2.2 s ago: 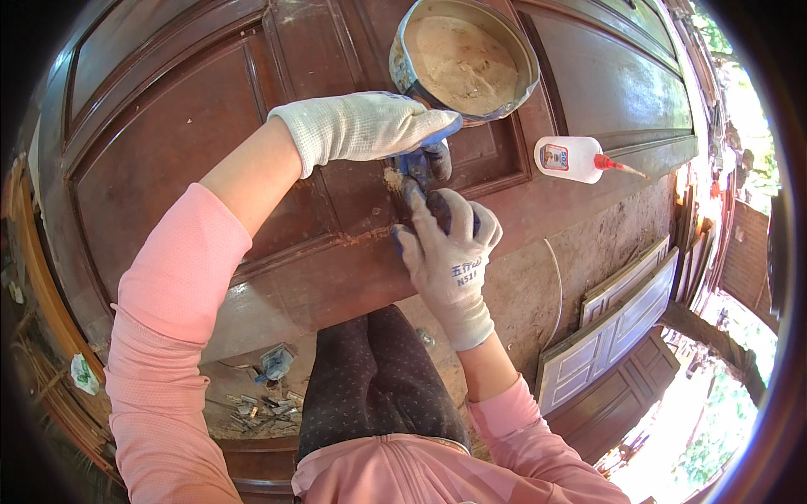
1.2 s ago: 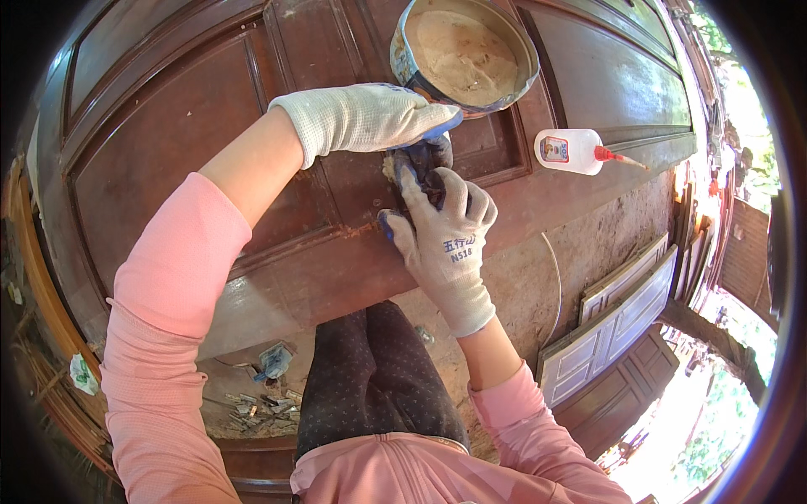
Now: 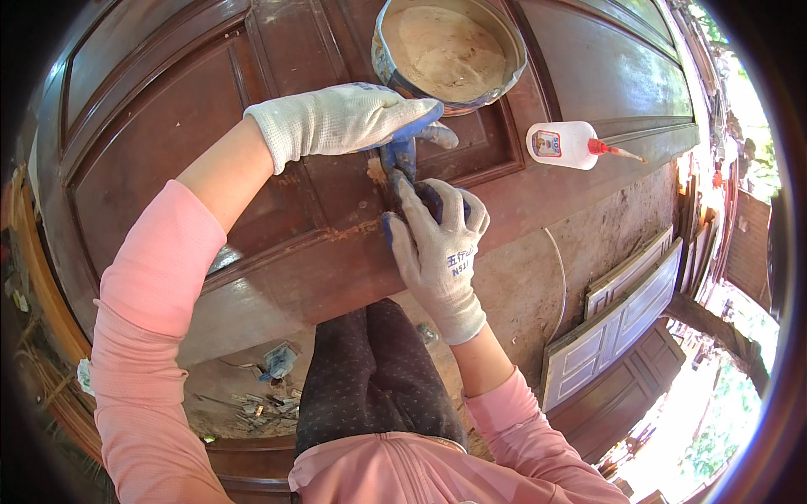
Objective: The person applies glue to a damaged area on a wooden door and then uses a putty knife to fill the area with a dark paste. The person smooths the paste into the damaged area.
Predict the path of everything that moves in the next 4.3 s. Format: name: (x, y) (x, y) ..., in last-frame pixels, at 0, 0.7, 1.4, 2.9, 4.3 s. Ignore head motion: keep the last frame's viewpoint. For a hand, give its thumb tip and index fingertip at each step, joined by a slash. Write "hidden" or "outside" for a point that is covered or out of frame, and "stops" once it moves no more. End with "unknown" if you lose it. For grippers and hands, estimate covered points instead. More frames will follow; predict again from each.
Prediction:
white glue bottle with red nozzle: (564, 145) (564, 145) (564, 145) (564, 145) (446, 255)
left hand: (396, 127)/(451, 115) (391, 125)/(438, 109) (400, 137)/(447, 120) (397, 126)/(448, 111) (435, 99)/(452, 135)
right hand: (395, 221)/(400, 182) (386, 218)/(403, 170) (405, 224)/(419, 185) (394, 217)/(396, 176) (439, 283)/(475, 220)

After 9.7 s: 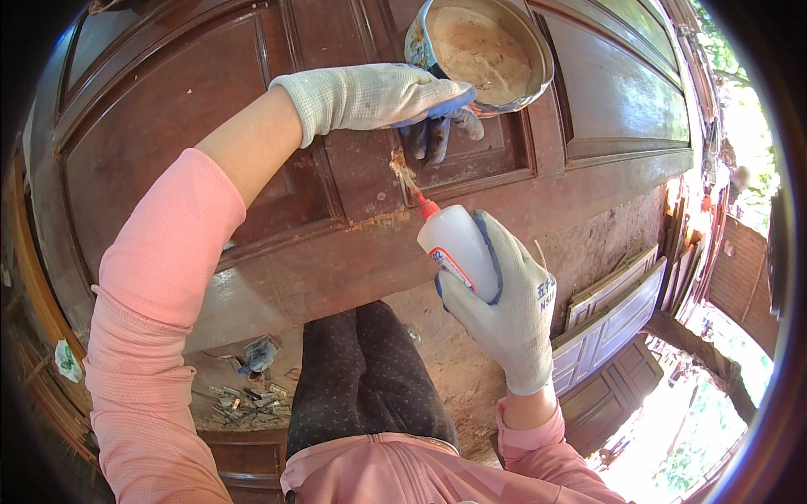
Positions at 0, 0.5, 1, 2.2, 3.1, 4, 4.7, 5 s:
white glue bottle with red nozzle: (459, 248) (458, 258) (461, 259) (563, 223) (594, 174) (592, 170) (595, 136) (603, 143)
left hand: (472, 88)/(472, 134) (474, 90)/(475, 136) (472, 86)/(473, 134) (250, 68)/(246, 28) (244, 77)/(242, 29) unknown
right hand: (445, 277)/(482, 216) (446, 287)/(482, 225) (450, 291)/(485, 229) (556, 239)/(566, 208) (580, 174)/(599, 175) (584, 165)/(602, 167) (583, 127)/(605, 139) (590, 134)/(611, 143)

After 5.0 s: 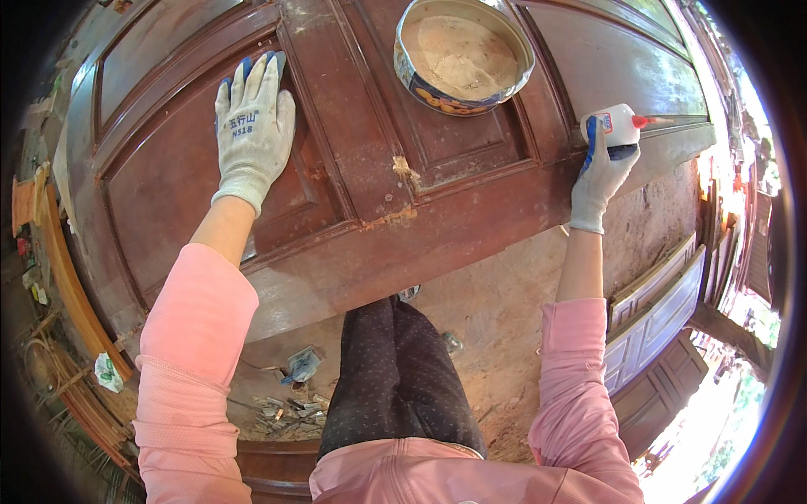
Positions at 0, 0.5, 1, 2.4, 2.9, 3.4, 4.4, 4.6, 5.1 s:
white glue bottle with red nozzle: (612, 127) (478, 228) (462, 231) (496, 244) (577, 232) (566, 233) (581, 201) (588, 186) (618, 145)
right hand: (596, 120)/(621, 126) (476, 250)/(499, 191) (470, 255)/(487, 195) (481, 263)/(520, 218) (564, 245)/(585, 223) (551, 247)/(573, 223) (582, 209)/(595, 189) (591, 191)/(597, 177) (608, 141)/(638, 143)

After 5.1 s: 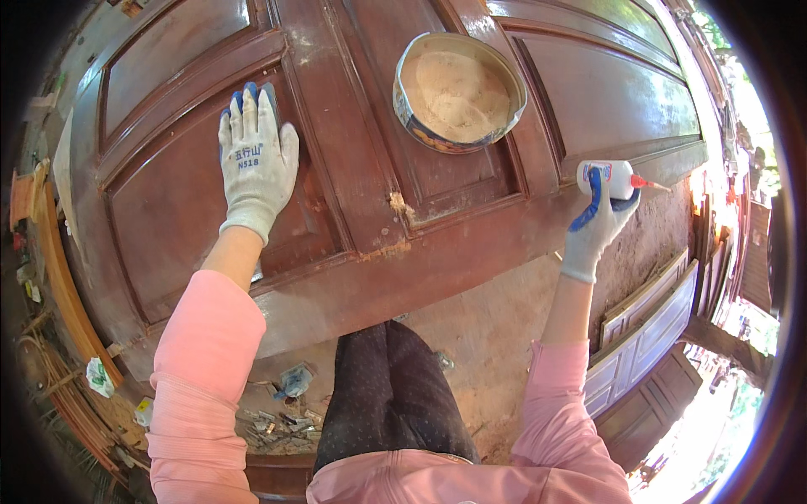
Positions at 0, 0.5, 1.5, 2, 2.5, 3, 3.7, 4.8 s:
white glue bottle with red nozzle: (605, 179) (603, 158) (600, 155) (596, 151) (604, 111) stops
left hand: (284, 124)/(263, 85) (283, 133)/(260, 94) (290, 131)/(279, 90) (297, 133)/(284, 95) (298, 143)/(287, 105) (303, 146)/(287, 107) (314, 141)/(291, 100) (318, 154)/(301, 123)
right hand: (598, 171)/(627, 171) (589, 149)/(619, 158) (583, 149)/(613, 151) (590, 148)/(610, 150) (585, 113)/(615, 121) (524, 191)/(555, 172) (533, 188)/(558, 168) (519, 177)/(543, 158)

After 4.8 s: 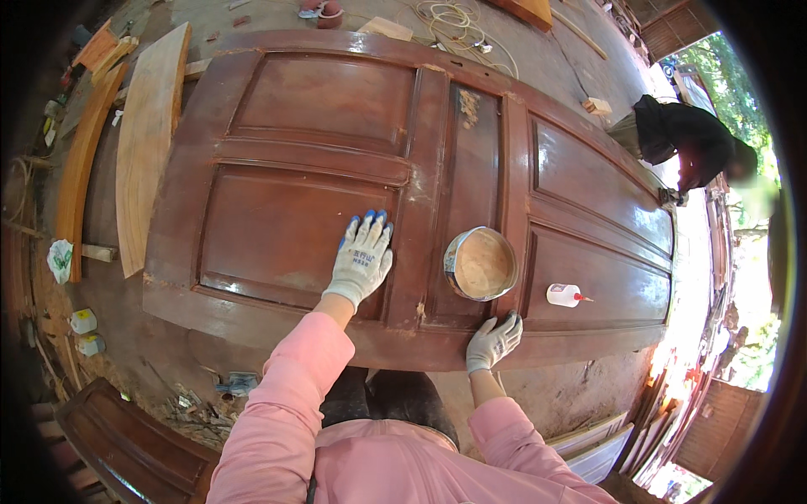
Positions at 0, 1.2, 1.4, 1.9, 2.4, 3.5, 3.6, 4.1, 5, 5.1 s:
white glue bottle with red nozzle: (564, 295) (564, 295) (564, 295) (564, 295) (564, 295) (564, 295) (564, 295) (564, 295) (551, 279) (510, 281)
left hand: (388, 252)/(387, 225) (342, 461)/(345, 464) (354, 463)/(363, 462) (245, 448)/(253, 444) (185, 401)/(191, 404) (165, 251)/(167, 209) (179, 257)/(182, 210) (319, 252)/(332, 218) (309, 253)/(322, 218) (313, 256)/(326, 221)
right hand: (494, 318)/(514, 312) (452, 327)/(455, 332) (364, 333)/(385, 338) (209, 307)/(198, 284) (234, 302)/(235, 279) (344, 348)/(372, 353) (365, 345)/(392, 350) (542, 317)/(552, 333) (552, 281)/(566, 288) (507, 281)/(531, 282)

